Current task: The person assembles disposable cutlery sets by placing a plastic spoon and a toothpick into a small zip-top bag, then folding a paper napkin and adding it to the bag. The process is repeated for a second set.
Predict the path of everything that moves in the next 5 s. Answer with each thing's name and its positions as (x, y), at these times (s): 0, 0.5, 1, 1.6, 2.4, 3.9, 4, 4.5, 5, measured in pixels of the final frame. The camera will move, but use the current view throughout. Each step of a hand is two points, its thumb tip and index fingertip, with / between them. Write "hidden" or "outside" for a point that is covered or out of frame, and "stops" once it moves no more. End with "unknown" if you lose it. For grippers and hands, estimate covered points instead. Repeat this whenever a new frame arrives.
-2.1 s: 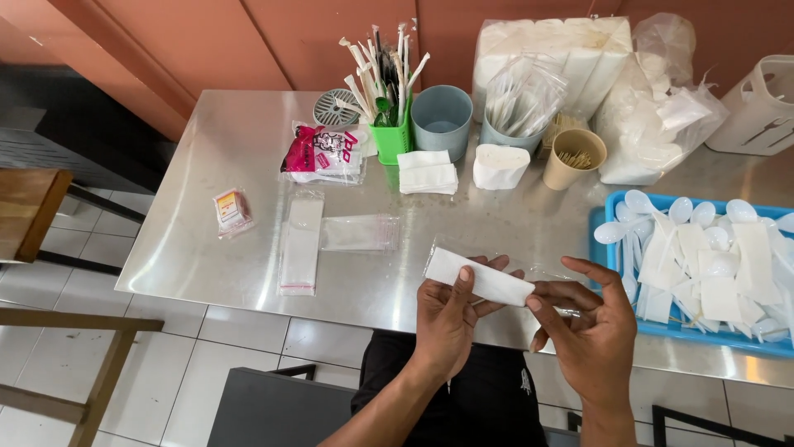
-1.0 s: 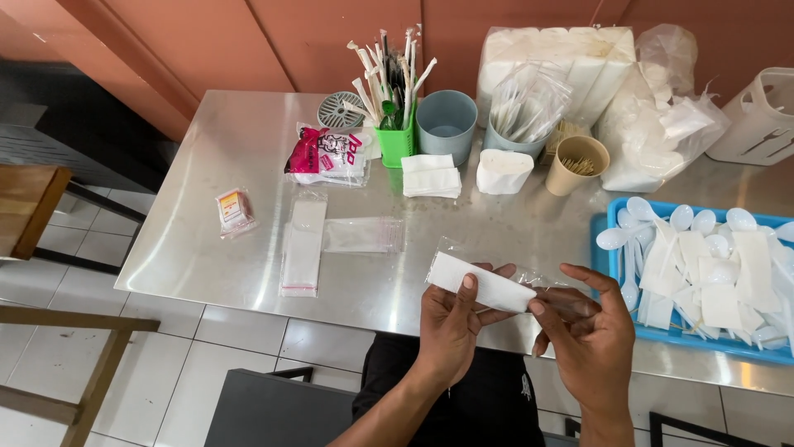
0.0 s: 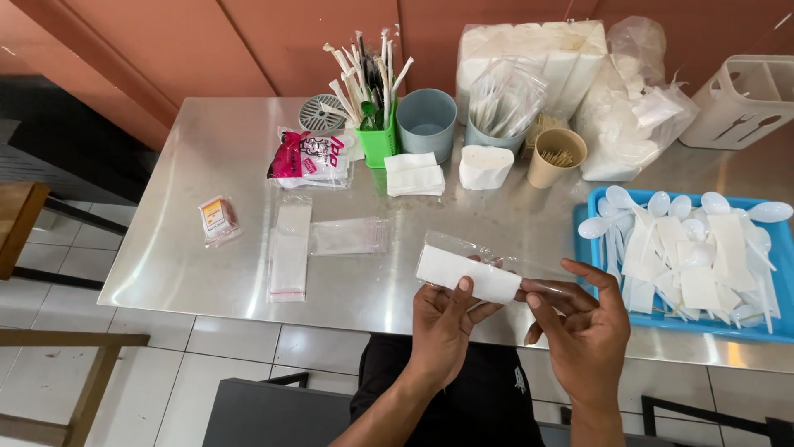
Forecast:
clear plastic bag: (494, 272) (477, 263) (433, 255) (423, 255) (430, 258) (424, 256) (425, 256) (439, 258) (449, 267)
folded white paper napkin: (468, 273) (444, 263) (400, 258) (390, 259) (396, 261) (391, 262) (394, 263) (402, 264) (415, 272)
white plastic spoon: hidden hidden hidden hidden hidden (543, 276) (533, 278) (488, 276) (460, 283)
left hand: (465, 280)/(479, 263) (440, 266)/(458, 254) (404, 262)/(417, 257) (395, 262)/(404, 271) (401, 266)/(412, 254) (397, 268)/(411, 254) (398, 270)/(413, 260) (409, 274)/(416, 261) (422, 281)/(436, 257)
right hand: (530, 298)/(560, 266) (582, 301)/(608, 280) (651, 299)/(656, 279) (672, 301)/(673, 275) (642, 258)/(649, 268) (609, 306)/(624, 307) (601, 307)/(613, 308) (553, 299)/(560, 296) (521, 307)/(521, 294)

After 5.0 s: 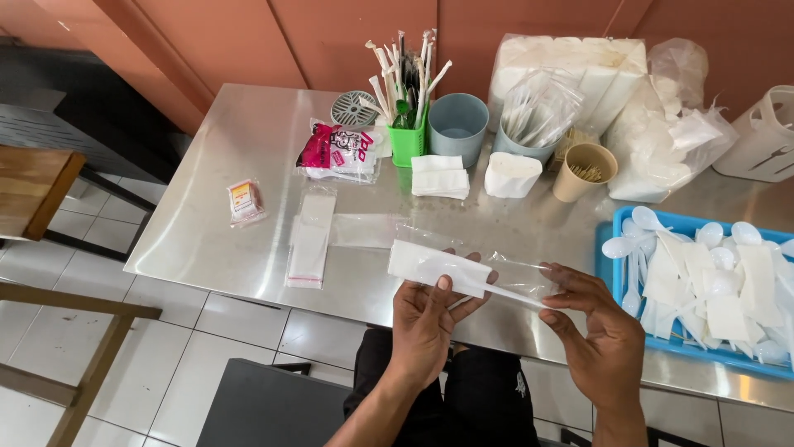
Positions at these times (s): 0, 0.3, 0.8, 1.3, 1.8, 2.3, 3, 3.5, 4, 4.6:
clear plastic bag: (473, 267) (471, 278) (460, 280) (469, 286) (479, 284) (485, 284) (492, 282) (484, 282) (478, 281) (450, 264)
folded white paper napkin: (438, 268) (437, 275) (428, 280) (435, 285) (445, 282) (451, 286) (459, 285) (451, 280) (446, 279) (413, 264)
white plastic spoon: (481, 284) (471, 289) (459, 292) (463, 297) (468, 294) (478, 296) (483, 294) (473, 296) (468, 293) (437, 273)
left hand: (446, 278)/(460, 256) (447, 285)/(453, 312) (446, 283)/(464, 288) (452, 288)/(473, 284) (461, 290)/(449, 309) (418, 272)/(444, 251) (426, 268)/(451, 248) (466, 289)/(479, 287) (457, 284)/(474, 280) (422, 263)/(433, 263)
right hand: (541, 314)/(543, 301) (530, 320)/(531, 306) (527, 323)/(519, 307) (527, 328)/(530, 318) (531, 326)/(535, 320) (540, 316)/(549, 309) (545, 315)/(550, 311) (532, 324)/(537, 318) (529, 323)/(532, 316) (646, 312)/(661, 306)

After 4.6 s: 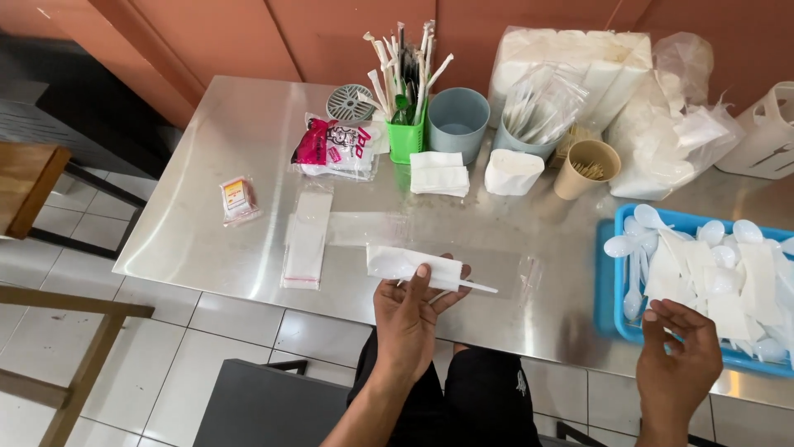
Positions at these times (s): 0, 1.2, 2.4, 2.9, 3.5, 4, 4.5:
clear plastic bag: (452, 267) (451, 275) (456, 274) (459, 269) (470, 272) (480, 282) (495, 292)
folded white paper napkin: (413, 267) (416, 270) (421, 267) (426, 266) (431, 266) (443, 276) (459, 286)
white plastic spoon: (438, 277) (439, 280) (443, 278) (447, 276) (453, 278) (465, 288) (474, 295)
wooden toothpick: hidden hidden (636, 316) (635, 291) (567, 300) (545, 307) (534, 303)
left hand: (423, 267)/(434, 266) (425, 273)/(436, 276) (429, 271)/(442, 268) (436, 269)/(448, 263) (452, 275)/(455, 264) (464, 286)/(463, 271) (493, 300)/(484, 275)
right hand: (648, 313)/(663, 306) (625, 311)/(622, 311) (651, 312)/(651, 310) (660, 311)/(666, 312) (595, 326)/(600, 326) (573, 320)/(591, 324) (555, 313)/(571, 317)

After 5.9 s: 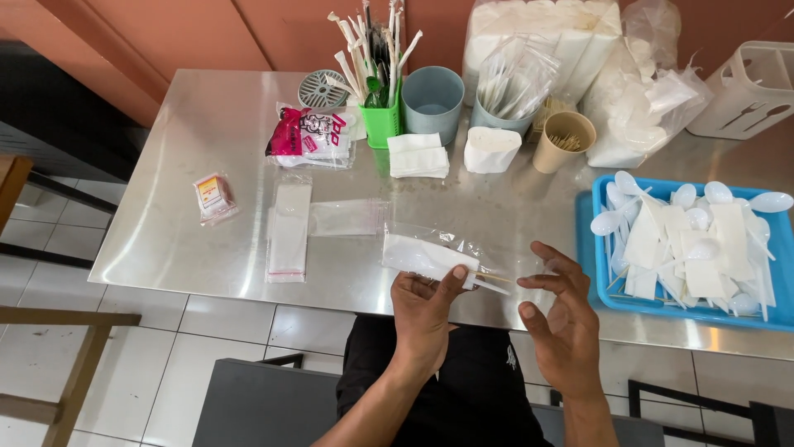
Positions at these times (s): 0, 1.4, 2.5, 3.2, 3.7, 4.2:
clear plastic bag: (463, 260) (475, 262) (494, 254) (495, 267) (487, 278) (495, 265)
folded white paper napkin: (429, 260) (435, 259) (477, 272) (483, 288) (478, 302) (487, 286)
white plastic spoon: (450, 272) (459, 268) (492, 258) (498, 273) (495, 282) (504, 269)
wooden toothpick: (489, 276) (454, 263) (467, 281) (474, 298) (471, 313) (481, 293)
left hand: (464, 267)/(455, 277) (470, 264)/(474, 261) (447, 300)/(440, 281) (446, 257)/(454, 236) (470, 219)/(501, 205) (467, 224)/(502, 221)
right hand: (522, 305)/(520, 286) (521, 285)/(565, 249) (535, 212)/(535, 213) (524, 216)/(525, 219) (523, 224)/(523, 203) (557, 217)/(531, 194)

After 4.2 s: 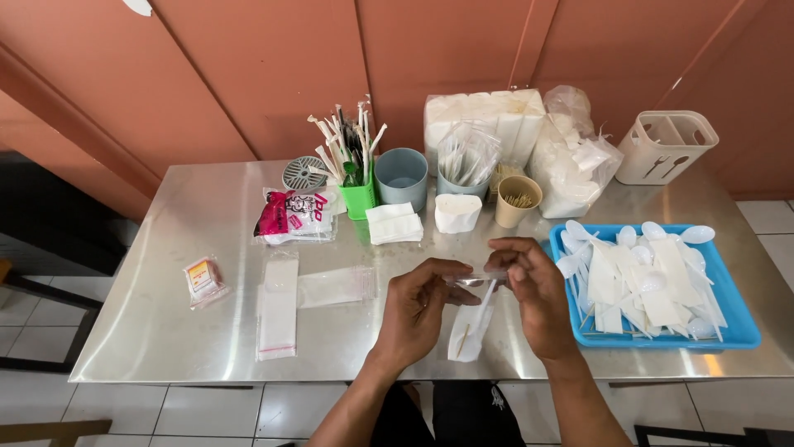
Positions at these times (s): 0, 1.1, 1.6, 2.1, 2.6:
clear plastic bag: (471, 313) (464, 306) (456, 290) (459, 312) (480, 348)
folded white paper napkin: (468, 333) (459, 318) (435, 294) (454, 326) (476, 362)
white plastic spoon: (480, 315) (468, 313) (462, 319) (456, 325) (482, 355)
wooden toothpick: (463, 340) (452, 321) hidden hidden hidden
left hand: (442, 278)/(472, 273) (461, 268)/(466, 274) (462, 273)/(466, 276) (457, 269)/(464, 276) (477, 322)/(482, 309)
right hand: (516, 264)/(494, 247) (481, 282)/(482, 292) (468, 287)/(473, 281) (477, 293)/(478, 294) (496, 327)/(495, 330)

